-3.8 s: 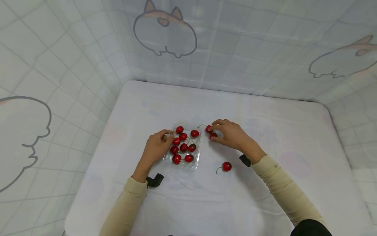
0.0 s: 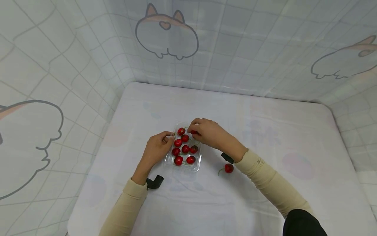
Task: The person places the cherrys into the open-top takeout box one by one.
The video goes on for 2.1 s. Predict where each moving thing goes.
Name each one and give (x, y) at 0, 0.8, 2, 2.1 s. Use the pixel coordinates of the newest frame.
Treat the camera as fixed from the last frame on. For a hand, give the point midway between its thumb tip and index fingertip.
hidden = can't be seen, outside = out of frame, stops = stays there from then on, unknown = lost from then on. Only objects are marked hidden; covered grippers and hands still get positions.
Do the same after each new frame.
pair of red cherries: hidden (186, 134) (194, 133) (194, 133)

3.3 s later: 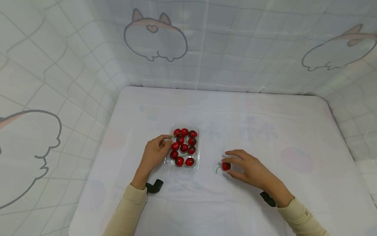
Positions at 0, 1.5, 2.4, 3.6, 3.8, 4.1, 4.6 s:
red cherry with green stem: (226, 166) (225, 166) (222, 159) (193, 142) (186, 146) (182, 149) (180, 154)

